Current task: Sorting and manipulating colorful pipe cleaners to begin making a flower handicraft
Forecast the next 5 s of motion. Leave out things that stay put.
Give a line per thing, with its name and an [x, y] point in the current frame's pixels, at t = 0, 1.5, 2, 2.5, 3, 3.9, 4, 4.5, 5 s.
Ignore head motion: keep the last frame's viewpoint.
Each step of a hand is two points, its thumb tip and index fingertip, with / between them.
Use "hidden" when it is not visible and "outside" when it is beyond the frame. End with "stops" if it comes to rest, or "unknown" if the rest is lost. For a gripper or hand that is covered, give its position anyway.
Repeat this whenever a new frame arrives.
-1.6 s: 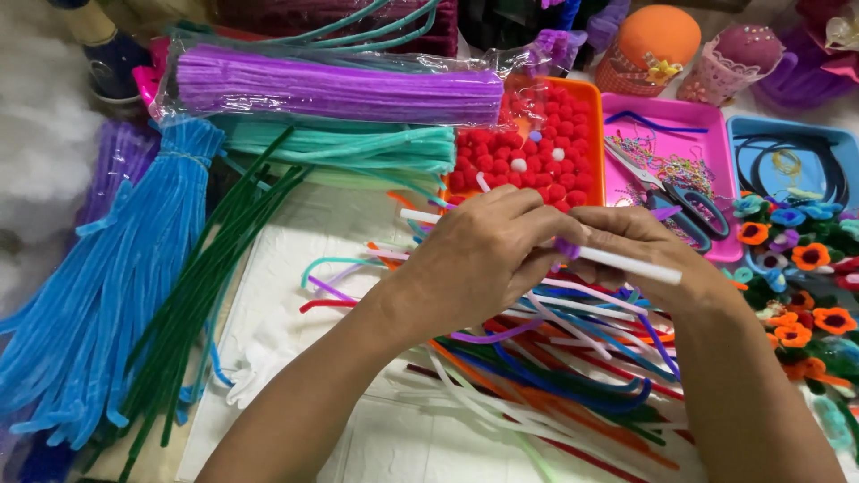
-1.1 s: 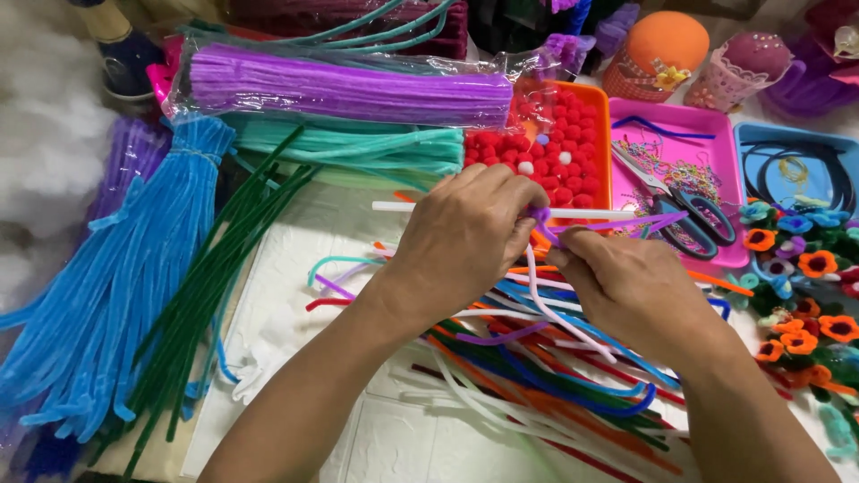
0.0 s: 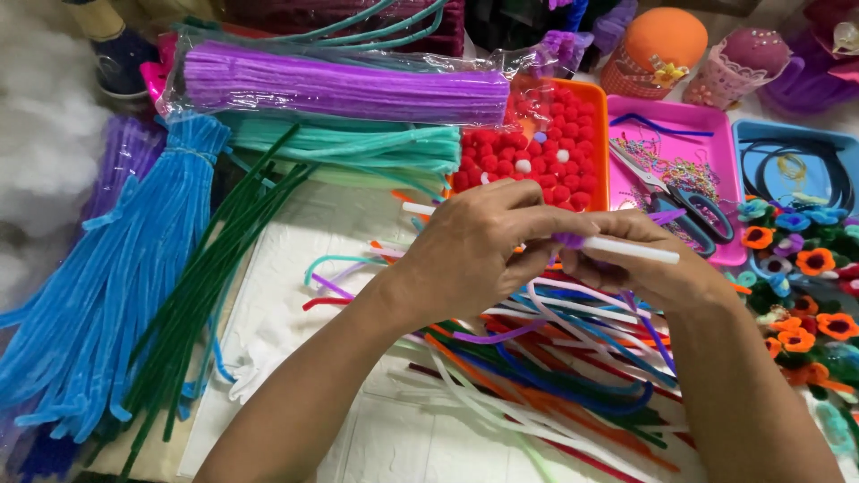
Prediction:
purple pipe cleaner: [569, 241] [578, 227] [582, 211] [578, 222] [585, 214] [552, 235] [585, 282] [547, 225] [547, 224]
white plastic stick: [541, 233] [527, 206] [556, 201] [565, 213] [573, 202] [632, 257] [631, 203] [569, 188] [584, 183]
left hand: [558, 242]/[595, 224] [548, 205]/[578, 189] [555, 212]/[581, 187] [551, 223]/[587, 200] [546, 215]/[585, 182] [574, 246]/[564, 228] [576, 238]/[566, 227] [558, 189]/[554, 218] [545, 214]/[556, 208]
right hand: [577, 244]/[568, 270] [570, 231]/[556, 254] [599, 210]/[559, 215] [584, 232]/[573, 257] [594, 220]/[592, 236] [562, 248]/[562, 263] [569, 247]/[551, 254] [565, 228]/[558, 240] [630, 194]/[629, 209]

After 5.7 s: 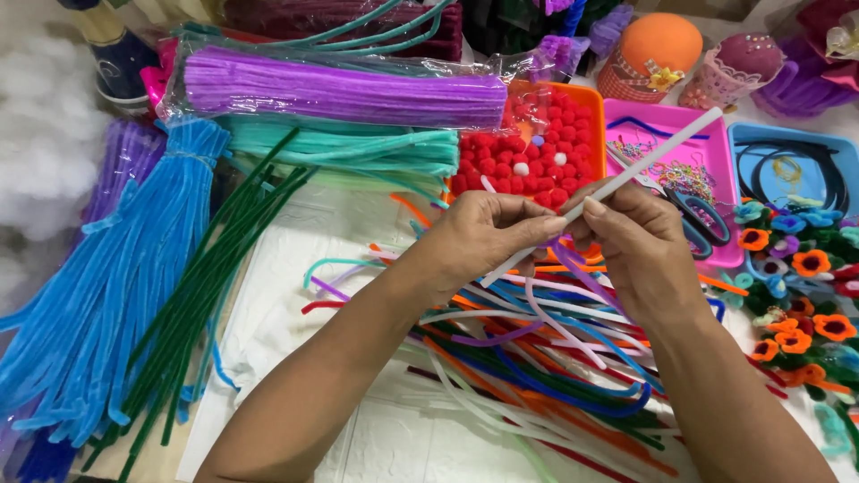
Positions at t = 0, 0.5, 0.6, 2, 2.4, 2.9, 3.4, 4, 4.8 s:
purple pipe cleaner: [558, 250] [564, 255] [563, 255] [567, 276] [543, 265] [550, 310] [551, 336] [540, 354] hidden
white plastic stick: [600, 196] [599, 196] [599, 197] [624, 211] [583, 202] [584, 276] [565, 338] [566, 334] [555, 349]
left hand: [563, 223]/[557, 244] [561, 233]/[560, 235] [560, 233]/[559, 235] [564, 244]/[564, 247] [553, 230]/[535, 242] [575, 284]/[563, 281] [563, 347]/[552, 335] [546, 364]/[540, 351] [544, 381]/[533, 369]
right hand: [588, 207]/[572, 204] [588, 207]/[567, 207] [588, 205]/[566, 205] [633, 199]/[604, 211] [618, 201]/[611, 234] [629, 291]/[619, 290] [585, 350]/[566, 323] [581, 378]/[562, 354] [571, 390]/[551, 362]

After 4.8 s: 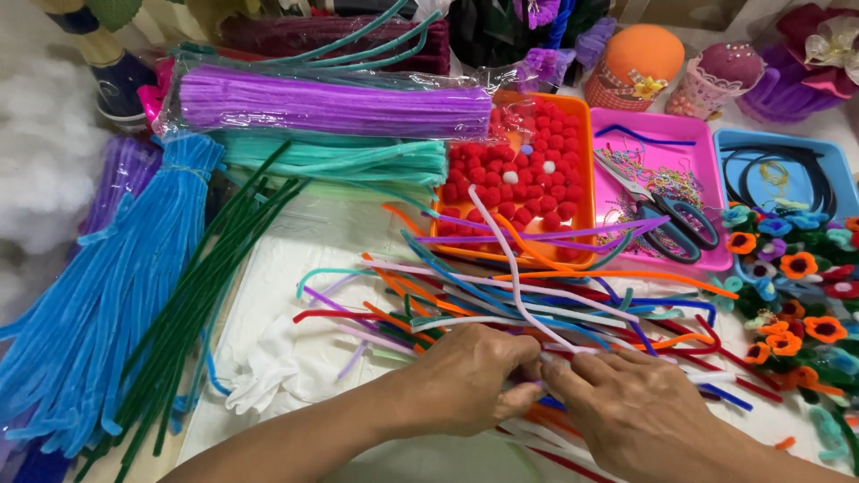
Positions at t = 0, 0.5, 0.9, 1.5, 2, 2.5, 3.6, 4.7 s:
purple pipe cleaner: hidden hidden hidden [511, 300] [567, 244] [577, 216] [553, 226] [557, 245]
white plastic stick: [549, 358] [558, 364] [629, 371] [628, 300] hidden hidden hidden hidden
left hand: [537, 390]/[527, 378] [532, 396]/[520, 382] [519, 381]/[513, 371] [509, 292]/[516, 290] [550, 233]/[571, 214] [537, 227]/[548, 213] [544, 230]/[564, 203] [552, 243]/[556, 230]
right hand: [566, 399]/[545, 371] [546, 404]/[534, 370] [561, 390]/[556, 361] [601, 303]/[595, 262] [606, 269]/[584, 234] [693, 266]/[629, 203] [613, 231]/[583, 205] [618, 245]/[573, 235]

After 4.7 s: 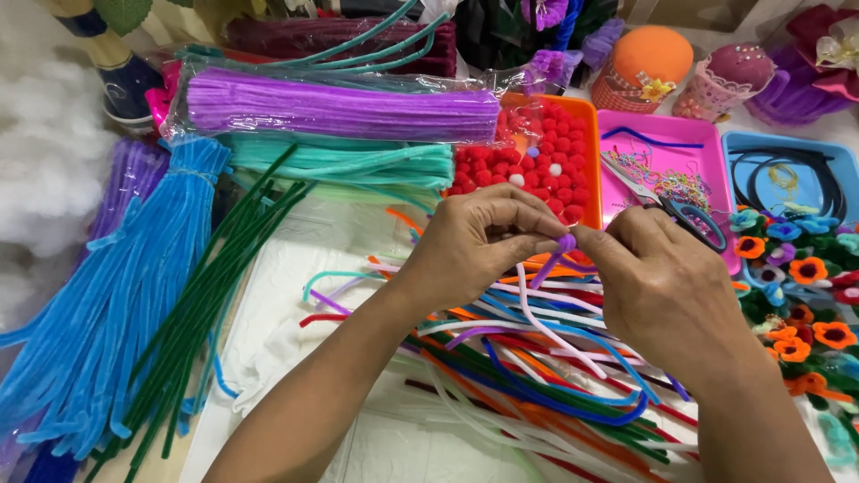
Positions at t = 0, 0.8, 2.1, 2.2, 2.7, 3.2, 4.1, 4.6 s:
purple pipe cleaner: [564, 247] [565, 254] [558, 247] [556, 251] [565, 257] [548, 197] [533, 194] [555, 213]
left hand: [559, 245]/[563, 232] [563, 250]/[570, 236] [546, 246]/[564, 215] [542, 258]/[572, 231] [564, 259]/[575, 239] [528, 209]/[535, 164] [540, 192]/[538, 166] [552, 216]/[552, 193]
right hand: [625, 247]/[580, 237] [619, 244]/[584, 244] [594, 238]/[589, 253] [577, 253]/[579, 261] [581, 241]/[588, 254] [555, 246]/[532, 250] [544, 266]/[535, 282] [546, 255]/[534, 262]

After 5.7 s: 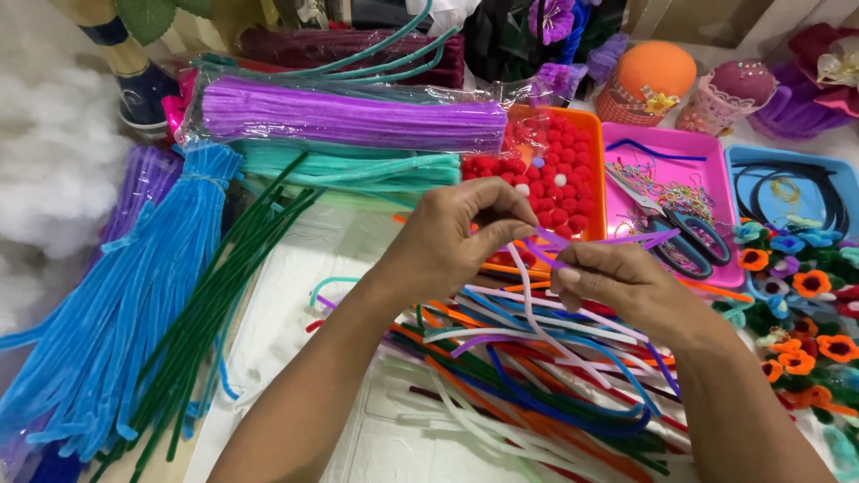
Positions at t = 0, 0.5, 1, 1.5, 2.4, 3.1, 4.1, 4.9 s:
purple pipe cleaner: [540, 244] [551, 254] [550, 251] [544, 245] [565, 227] [562, 255] [560, 250] [561, 232]
left hand: [532, 226]/[531, 228] [552, 253]/[561, 244] [545, 255]/[565, 233] [548, 251]/[550, 241] [571, 242]/[574, 213] [561, 243]/[568, 237] [558, 236]/[561, 237] [566, 240]/[568, 225]
right hand: [560, 272]/[565, 299] [560, 267]/[526, 269] [557, 270]/[546, 285] [555, 266]/[534, 278] [575, 243]/[560, 255] [568, 267]/[561, 289] [571, 260]/[565, 274] [610, 228]/[594, 237]

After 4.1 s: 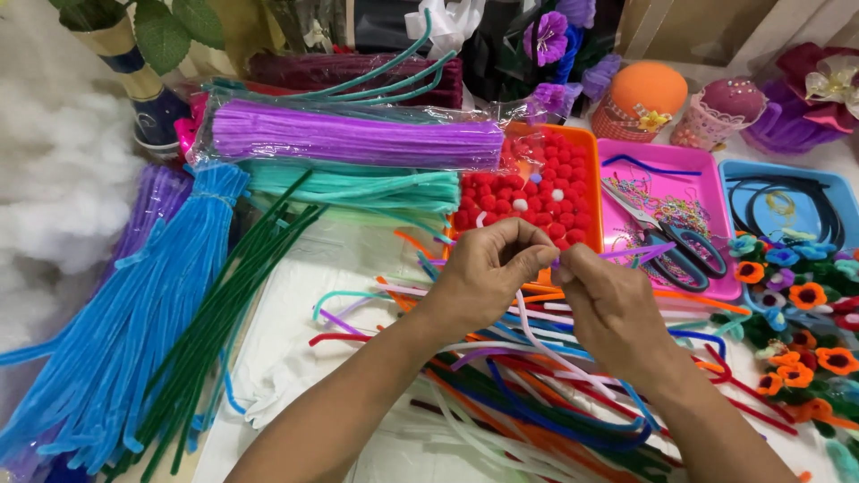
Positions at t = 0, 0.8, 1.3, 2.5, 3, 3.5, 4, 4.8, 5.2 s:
purple pipe cleaner: [556, 263] [555, 245] [569, 264] [570, 267] [565, 266] [554, 259] [557, 263] [560, 263] [554, 251]
left hand: [553, 249]/[556, 250] [560, 253]/[562, 238] [565, 266]/[569, 256] [571, 275]/[580, 259] [562, 274]/[570, 257] [550, 256]/[558, 240] [559, 257]/[568, 247] [551, 260]/[564, 244] [549, 254]/[554, 240]
right hand: [568, 272]/[562, 286] [603, 241]/[588, 251] [578, 268]/[583, 277] [581, 269]/[576, 276] [575, 266]/[573, 270] [573, 264]/[561, 265] [572, 263]/[567, 270] [575, 259]/[566, 269] [573, 251]/[585, 257]

